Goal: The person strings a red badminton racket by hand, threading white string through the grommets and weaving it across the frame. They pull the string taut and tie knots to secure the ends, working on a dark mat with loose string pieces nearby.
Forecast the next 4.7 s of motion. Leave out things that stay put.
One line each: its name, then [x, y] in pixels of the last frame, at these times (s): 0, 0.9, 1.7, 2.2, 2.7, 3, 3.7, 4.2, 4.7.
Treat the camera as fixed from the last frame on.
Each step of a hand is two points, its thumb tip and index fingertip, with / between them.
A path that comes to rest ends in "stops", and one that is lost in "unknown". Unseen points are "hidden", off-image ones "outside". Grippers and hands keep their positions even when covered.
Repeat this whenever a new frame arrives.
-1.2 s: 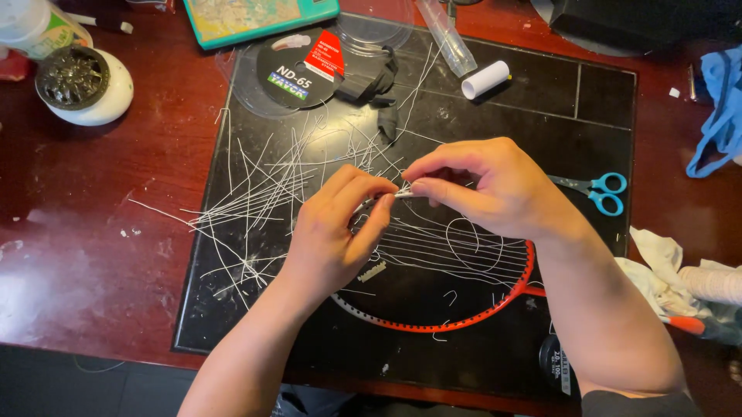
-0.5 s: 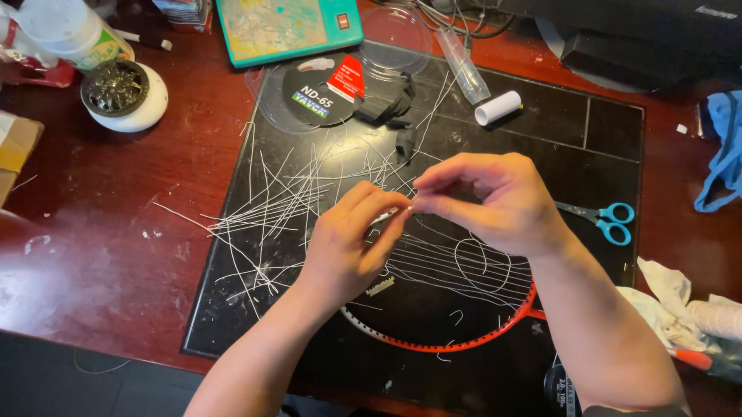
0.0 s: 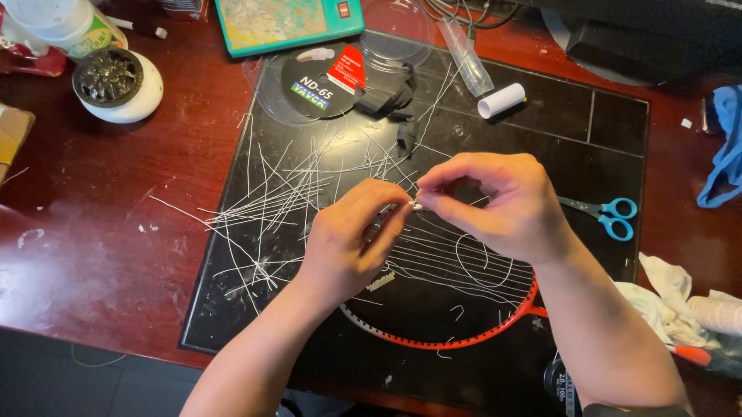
white racket string: [414, 203] [411, 194] [413, 191] [415, 191] [414, 191] [411, 192] [410, 192] [407, 186] [406, 193]
left hand: [405, 213]/[403, 198] [399, 210]/[398, 193] [401, 206]/[403, 193] [402, 203]/[404, 190] stops
right hand: [430, 203]/[428, 185] [425, 202]/[425, 183] [428, 195]/[426, 179] [432, 195]/[428, 186] [428, 191]/[424, 189] [419, 189]/[418, 179] [428, 195]/[419, 184] [418, 197]/[414, 186] [416, 198]/[419, 188]

